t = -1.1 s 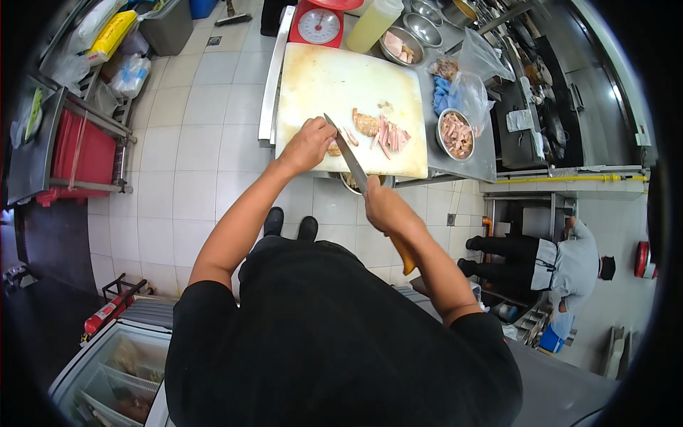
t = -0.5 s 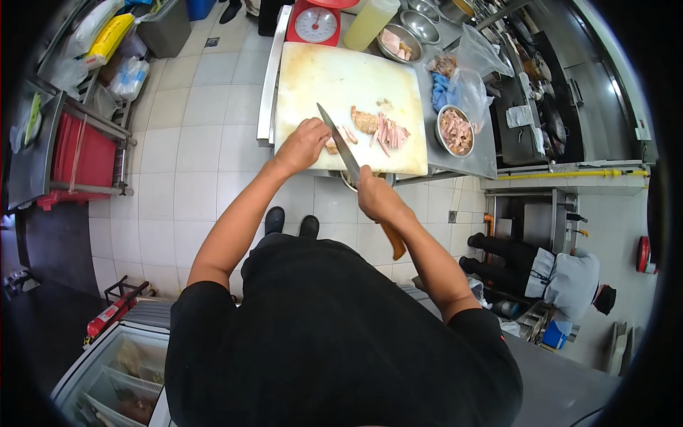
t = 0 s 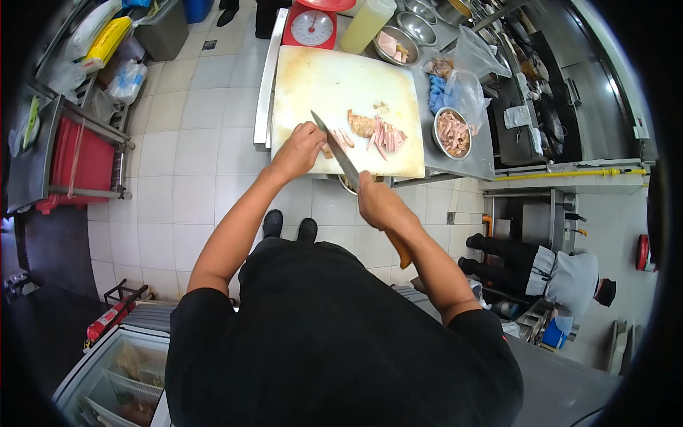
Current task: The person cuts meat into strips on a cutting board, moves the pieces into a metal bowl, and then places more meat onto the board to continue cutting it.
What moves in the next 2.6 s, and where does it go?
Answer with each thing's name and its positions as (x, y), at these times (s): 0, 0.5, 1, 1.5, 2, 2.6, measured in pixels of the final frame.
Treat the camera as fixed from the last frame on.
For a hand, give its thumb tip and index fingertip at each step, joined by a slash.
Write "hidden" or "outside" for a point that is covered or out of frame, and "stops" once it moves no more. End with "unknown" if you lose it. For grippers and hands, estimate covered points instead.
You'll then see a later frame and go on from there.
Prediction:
knife with yellow handle: (360, 186) (348, 186) (350, 182) (428, 168) (416, 185) (399, 191)
bunch of meat strips: (378, 131) (378, 131) (378, 131) (378, 131) (384, 133) (363, 121)
small piece of meat: (331, 144) (330, 144) (335, 141) (350, 141) hidden hidden
left hand: (322, 143)/(324, 139) (319, 144)/(323, 141) (317, 145)/(320, 139) (369, 153)/(337, 121) (407, 145)/(384, 117) (379, 134)/(374, 119)
right hand: (368, 195)/(368, 187) (354, 197)/(355, 189) (349, 185)/(358, 187) (431, 178)/(433, 174) (416, 189)/(415, 192) (396, 188)/(389, 188)

